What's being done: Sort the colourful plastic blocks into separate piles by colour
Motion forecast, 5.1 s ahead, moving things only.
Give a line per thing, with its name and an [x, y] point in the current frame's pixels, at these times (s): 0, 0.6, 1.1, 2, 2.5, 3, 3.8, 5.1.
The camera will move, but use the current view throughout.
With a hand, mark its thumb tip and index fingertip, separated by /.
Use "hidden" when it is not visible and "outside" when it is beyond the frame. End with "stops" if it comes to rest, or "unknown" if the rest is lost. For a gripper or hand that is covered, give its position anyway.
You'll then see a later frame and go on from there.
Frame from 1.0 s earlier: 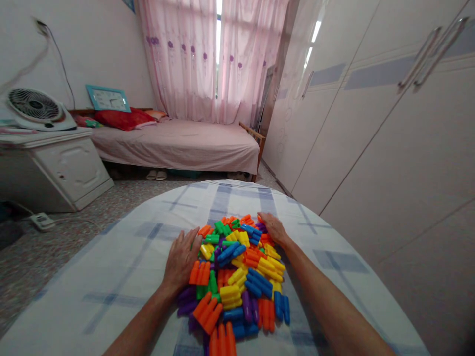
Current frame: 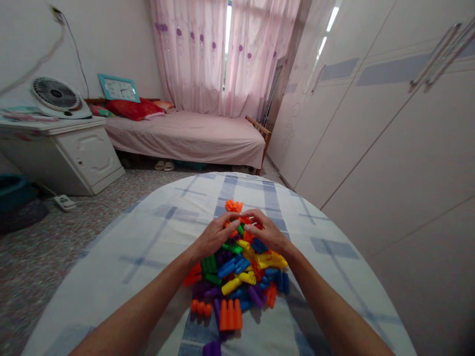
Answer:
pile of colourful plastic blocks: [236, 267] [240, 280] [239, 281] [240, 276] [241, 274] [237, 277] [242, 285] [241, 255]
left hand: [238, 222]/[244, 218] [198, 350]/[203, 276] [221, 280]/[217, 247] [237, 204]/[234, 198] [246, 222]/[247, 216] [204, 247]/[200, 233] [258, 272]/[265, 258] [219, 262]/[217, 236]
right hand: [245, 227]/[241, 219] [286, 279]/[286, 254] [271, 261]/[271, 244] unknown

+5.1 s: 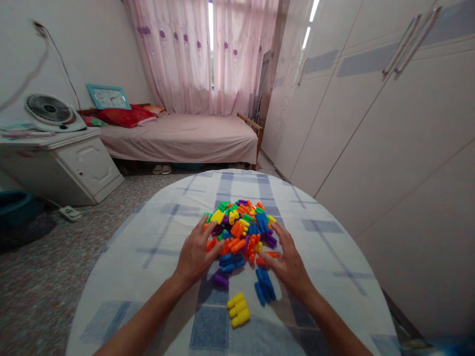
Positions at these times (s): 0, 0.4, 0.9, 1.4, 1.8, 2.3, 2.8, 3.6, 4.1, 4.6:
yellow plastic block: [238, 310] [243, 291] [243, 282] stops
blue plastic block: hidden [268, 233] [273, 237] [273, 238] [278, 233] [278, 234] [278, 236] [278, 236] [276, 236] [282, 232]
left hand: [222, 243]/[218, 223] [230, 286]/[227, 246] [199, 229]/[198, 219] [187, 210]/[197, 210] [201, 213]/[200, 211] [194, 214]/[196, 211] [238, 337]/[244, 324] [240, 226]/[239, 232] [208, 214]/[207, 211] [205, 214]/[207, 216]
right hand: [262, 254]/[270, 225] [256, 282]/[257, 251] [278, 231]/[282, 221] [283, 228]/[280, 224] [275, 230]/[274, 225] [263, 236]/[257, 230] [248, 318]/[241, 306] [246, 224]/[242, 226] [278, 236]/[277, 227] [285, 240]/[283, 228]

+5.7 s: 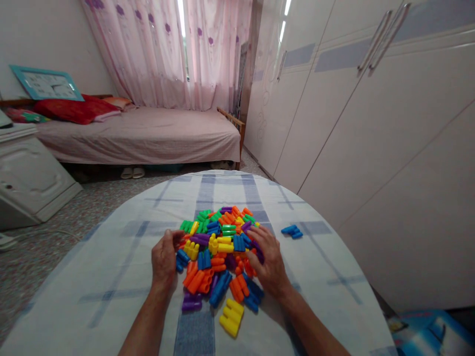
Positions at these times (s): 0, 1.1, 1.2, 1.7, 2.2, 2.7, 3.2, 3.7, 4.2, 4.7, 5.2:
blue plastic block: [240, 242] [264, 230] [280, 227] [299, 235] [303, 238] [308, 241] stops
blue plastic block: hidden hidden hidden [246, 242] [246, 242] [246, 242] [246, 241] [258, 231] [294, 235] stops
right hand: [250, 250]/[248, 234] [270, 234]/[268, 230] [283, 227]/[281, 224] [299, 229]/[300, 224] [293, 231]/[294, 220] [253, 241]/[254, 242] [252, 242]/[252, 243] [270, 231]/[266, 234] [305, 230]/[302, 234] [254, 229]/[248, 226] [218, 236]/[208, 228]

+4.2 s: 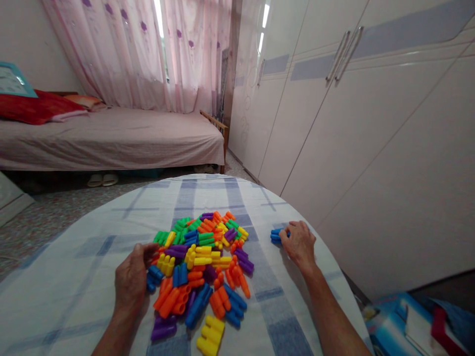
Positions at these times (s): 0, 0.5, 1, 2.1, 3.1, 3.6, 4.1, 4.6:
blue plastic block: [191, 238] [191, 238] [191, 240] [278, 229] [278, 230] [278, 230] [278, 230] hidden
blue plastic block: [180, 275] [180, 275] [180, 275] [180, 275] [180, 275] [178, 269] [175, 283] [282, 236]
right hand: [287, 231]/[285, 235] [235, 235]/[230, 232] [197, 246]/[186, 237] [281, 231]/[282, 224] [269, 232]/[268, 233] [173, 294]/[173, 290] [178, 283]/[176, 280] [274, 232]/[276, 229]

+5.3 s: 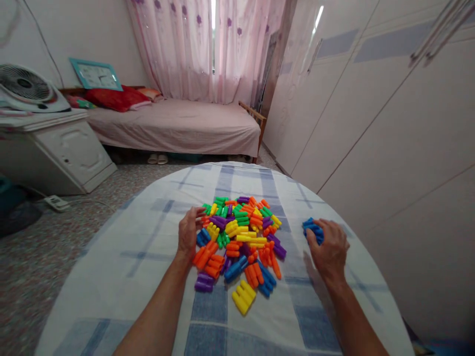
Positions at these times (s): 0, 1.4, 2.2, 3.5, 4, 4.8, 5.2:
blue plastic block: [203, 237] [317, 233] hidden hidden hidden hidden hidden
green plastic block: hidden [207, 208] [207, 208] [206, 208] [188, 197] stops
green plastic block: hidden hidden [220, 200] [220, 200] [220, 200] [214, 194] [181, 203]
left hand: [193, 208]/[204, 209] [179, 208]/[193, 210] [197, 211]/[201, 210] [208, 214]/[214, 208] [188, 200]/[189, 193] [215, 197]/[213, 190] [181, 205]/[182, 197]
right hand: [309, 230]/[310, 222] [318, 227]/[314, 223] [296, 230]/[293, 223] [286, 226]/[281, 224] stops

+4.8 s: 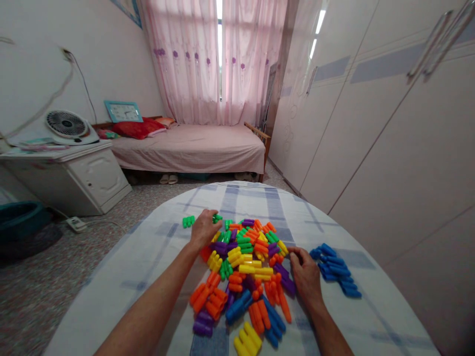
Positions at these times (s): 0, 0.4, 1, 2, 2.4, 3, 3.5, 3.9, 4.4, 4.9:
green plastic block: [217, 219] [184, 228] [178, 231] stops
green plastic block: [229, 224] [229, 224] [229, 221] [195, 226] stops
green plastic block: hidden hidden hidden [223, 234] [228, 230] [205, 228] [186, 227] hidden hidden hidden
green plastic block: hidden hidden hidden hidden hidden [221, 240] [224, 238] [186, 220] [185, 231] [185, 231]
left hand: [217, 221]/[216, 213] [185, 229]/[186, 220] [229, 228]/[232, 219] [227, 237]/[228, 231] [227, 236]/[229, 228] [197, 224]/[199, 216] [223, 239]/[222, 239] [190, 222]/[189, 218] [212, 243]/[209, 237] [210, 249]/[213, 234]

